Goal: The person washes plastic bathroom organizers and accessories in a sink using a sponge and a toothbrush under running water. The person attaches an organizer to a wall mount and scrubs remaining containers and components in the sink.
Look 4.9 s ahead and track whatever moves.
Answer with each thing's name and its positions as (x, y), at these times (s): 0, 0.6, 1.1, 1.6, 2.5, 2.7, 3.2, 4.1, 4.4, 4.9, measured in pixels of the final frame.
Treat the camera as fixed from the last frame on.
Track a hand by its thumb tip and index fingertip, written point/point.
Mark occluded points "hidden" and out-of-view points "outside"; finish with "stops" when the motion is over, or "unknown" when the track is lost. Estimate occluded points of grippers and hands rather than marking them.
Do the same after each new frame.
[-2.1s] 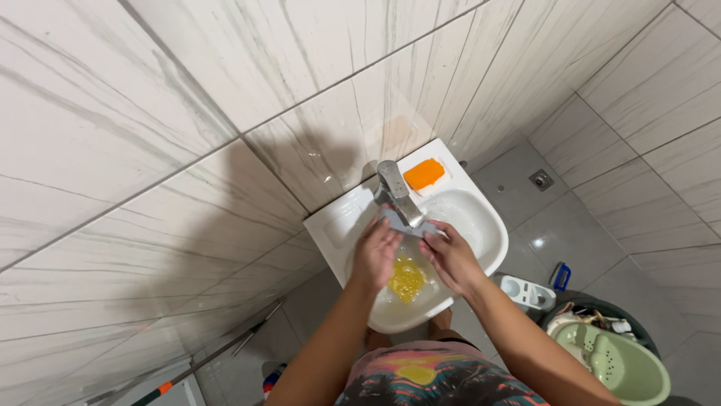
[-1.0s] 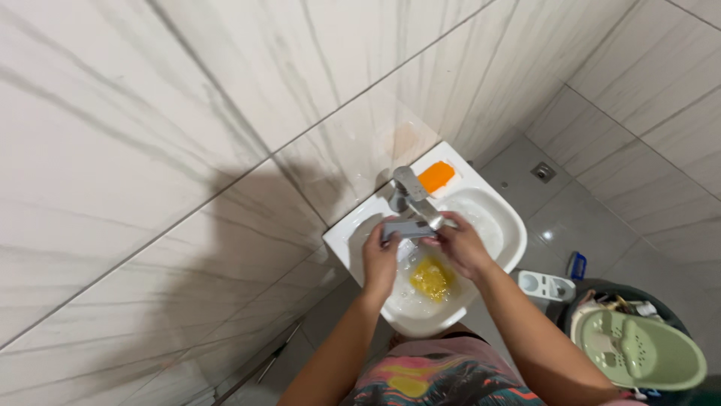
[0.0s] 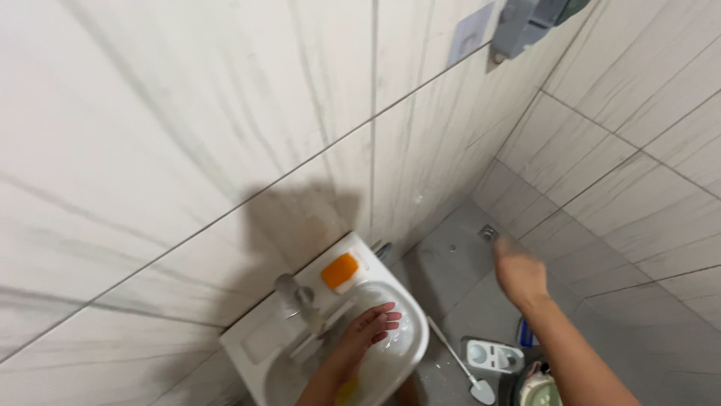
small gray plastic tray: (415, 249) (495, 168) (499, 61) (481, 23) (482, 14) (480, 11) (469, 32) hidden hidden hidden
yellow sponge: (347, 390) (347, 390) (347, 390) (347, 390) (347, 390) (347, 390) (347, 390) (347, 390) (347, 390) (378, 305)
left hand: (380, 314)/(390, 305) (407, 263)/(414, 261) (400, 260)/(406, 255) (394, 252)/(401, 246) (386, 261)/(393, 256) (388, 265)/(393, 259) (393, 267)/(399, 265) (361, 324)/(350, 294) (361, 320)/(339, 299) (353, 313)/(354, 300)
right hand: (507, 259)/(509, 254) (520, 173)/(519, 167) (498, 83)/(503, 71) (469, 41)/(483, 31) (465, 32)/(492, 12) (461, 34)/(481, 16) (476, 46)/(482, 44) (379, 333)/(377, 311) (370, 320)/(386, 294) (385, 307)/(390, 289)

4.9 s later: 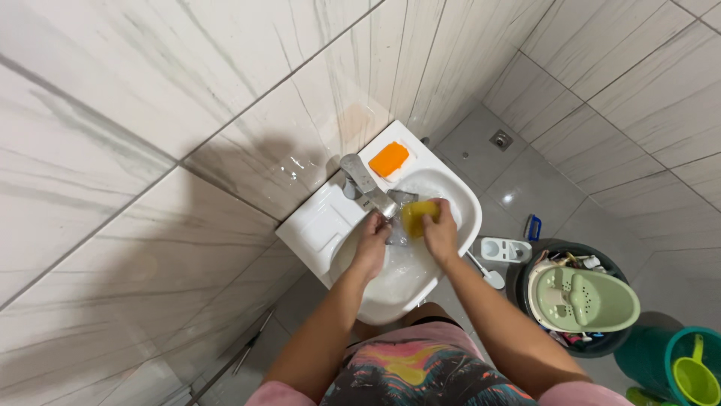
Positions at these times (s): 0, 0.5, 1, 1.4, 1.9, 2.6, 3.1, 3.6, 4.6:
yellow sponge: (419, 217) (410, 212) (427, 202) (443, 223) (445, 194) stops
smoky transparent plastic cover: (398, 217) (415, 209) (417, 204) (396, 223) (384, 234) (379, 232) (392, 230) (401, 225) (396, 229)
white toothbrush: hidden hidden hidden hidden (402, 254) (402, 233) (402, 213) (417, 222) (417, 224)
left hand: (390, 226)/(390, 214) (393, 212)/(411, 212) (406, 205)/(406, 194) (412, 241)/(393, 212) (389, 228)/(388, 223) (386, 230)/(377, 211) (387, 222)/(383, 202) (394, 219)/(395, 202) (400, 227)/(397, 205)
right hand: (423, 220)/(427, 203) (406, 231)/(403, 204) (406, 218)/(406, 206) (427, 231)/(427, 215) (409, 232)/(404, 209) (416, 238)/(409, 230) (413, 227)/(414, 210) (440, 247)/(431, 221) (443, 250)/(419, 220)

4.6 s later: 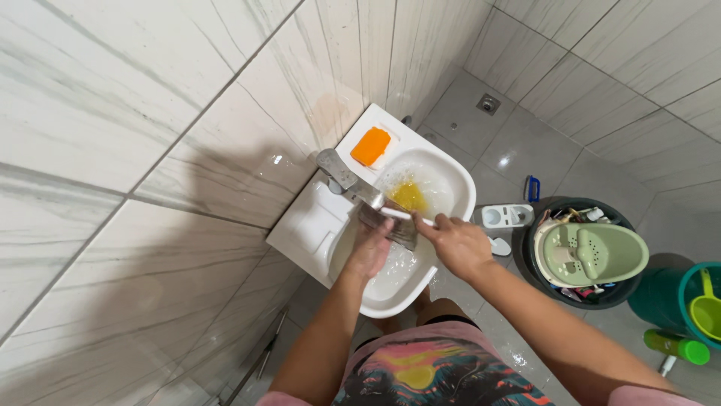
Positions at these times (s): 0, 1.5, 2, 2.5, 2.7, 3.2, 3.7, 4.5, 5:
smoky transparent plastic cover: (389, 226) (399, 210) (406, 208) (410, 210) (405, 210) (401, 215) (399, 212) (407, 216) (407, 212)
white toothbrush: (408, 218) (412, 219) (398, 232) (401, 237) (412, 227) (418, 231) (412, 237) (404, 240) (408, 230)
left hand: (392, 223)/(386, 200) (391, 206)/(390, 184) (372, 198)/(394, 187) (374, 194)/(400, 186) (370, 198)/(395, 190) (369, 203)/(391, 196) (363, 208)/(391, 199) (373, 214)/(399, 200) (366, 205)/(398, 200)
right hand: (439, 239)/(410, 212) (444, 254)/(420, 219) (427, 272)/(414, 229) (428, 279)/(419, 235) (426, 283)/(418, 236) (436, 283)/(423, 238) (436, 275)/(423, 234) (425, 269)/(417, 242) (426, 273)/(416, 239)

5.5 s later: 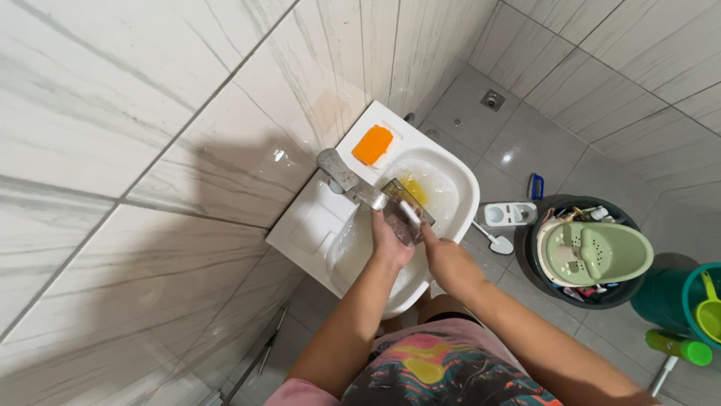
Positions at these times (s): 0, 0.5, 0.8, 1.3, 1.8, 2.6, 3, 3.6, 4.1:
left hand: (373, 197)/(401, 194) (392, 193)/(403, 203) (414, 203)/(410, 197) (413, 201)/(413, 203) (410, 217)/(406, 203) (391, 210)/(395, 207) (391, 208)/(402, 205) (389, 201)/(402, 203) (383, 215)/(378, 216)
right hand: (432, 256)/(420, 225) (449, 234)/(423, 218) (453, 229)/(423, 213) (453, 225)/(423, 213) (453, 217)/(430, 211) (441, 228)/(426, 220) (456, 233)/(434, 221) (450, 228)/(431, 218) (418, 226)/(409, 204)

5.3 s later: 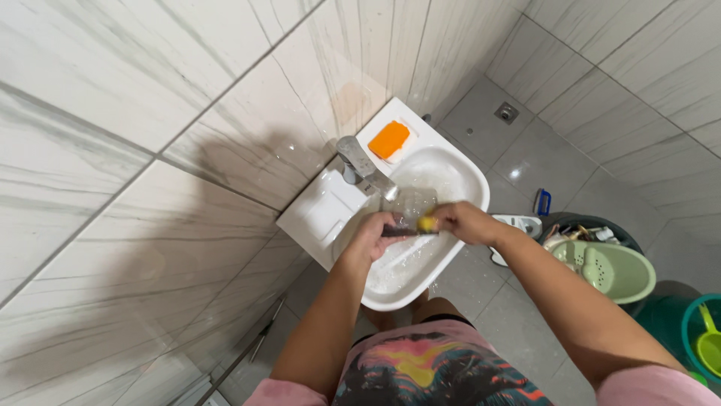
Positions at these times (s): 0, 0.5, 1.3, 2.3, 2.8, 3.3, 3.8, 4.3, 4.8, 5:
yellow sponge: (427, 223) (417, 207) (399, 212) (393, 210) (398, 206) (403, 202) (411, 208) (424, 215) (403, 233) (395, 241)
smoky transparent plastic cover: (409, 214) (402, 219) (402, 243) (408, 245) (396, 227) (417, 212) (425, 210) (410, 207) (387, 227) (383, 229)
left hand: (392, 219)/(398, 218) (409, 216)/(403, 209) (394, 229)/(403, 222) (391, 230)/(403, 226) (384, 227)/(374, 209) (386, 207)/(403, 210) (394, 203)/(406, 208) (403, 210)/(397, 206) (388, 204)/(386, 213) (387, 199)/(383, 209)
right hand: (436, 228)/(425, 221) (423, 213)/(420, 216) (409, 230)/(398, 209) (412, 216)/(400, 206) (427, 210)/(424, 204) (404, 241)/(397, 222) (411, 237)/(403, 220) (430, 226)/(426, 210) (400, 241)/(397, 226) (400, 240)/(392, 229)

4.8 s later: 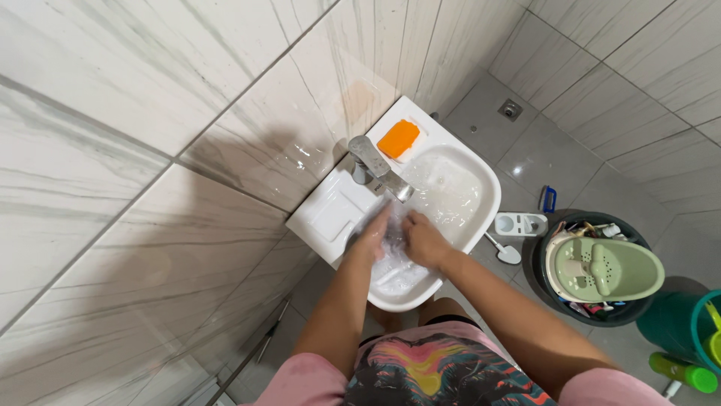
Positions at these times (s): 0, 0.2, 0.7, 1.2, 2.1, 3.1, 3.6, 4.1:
yellow sponge: (407, 235) (398, 242) (412, 209) (420, 202) (452, 196) (427, 207) (445, 198) (405, 221)
smoky transparent plastic cover: (393, 229) (389, 232) (420, 199) (415, 213) (428, 199) (399, 212) (401, 218) (418, 206)
left hand: (393, 206)/(392, 216) (392, 201)/(389, 211) (401, 197)/(404, 200) (408, 203)/(404, 213) (409, 200)/(409, 198) (407, 226)/(397, 202) (389, 212)/(376, 193) (393, 205)/(409, 206)
right hand: (407, 243)/(404, 228) (406, 242)/(398, 232) (411, 225)/(410, 212) (418, 221)/(421, 208) (464, 193)/(460, 189) (431, 221)/(428, 207) (442, 208)/(451, 191) (414, 241)/(401, 226)

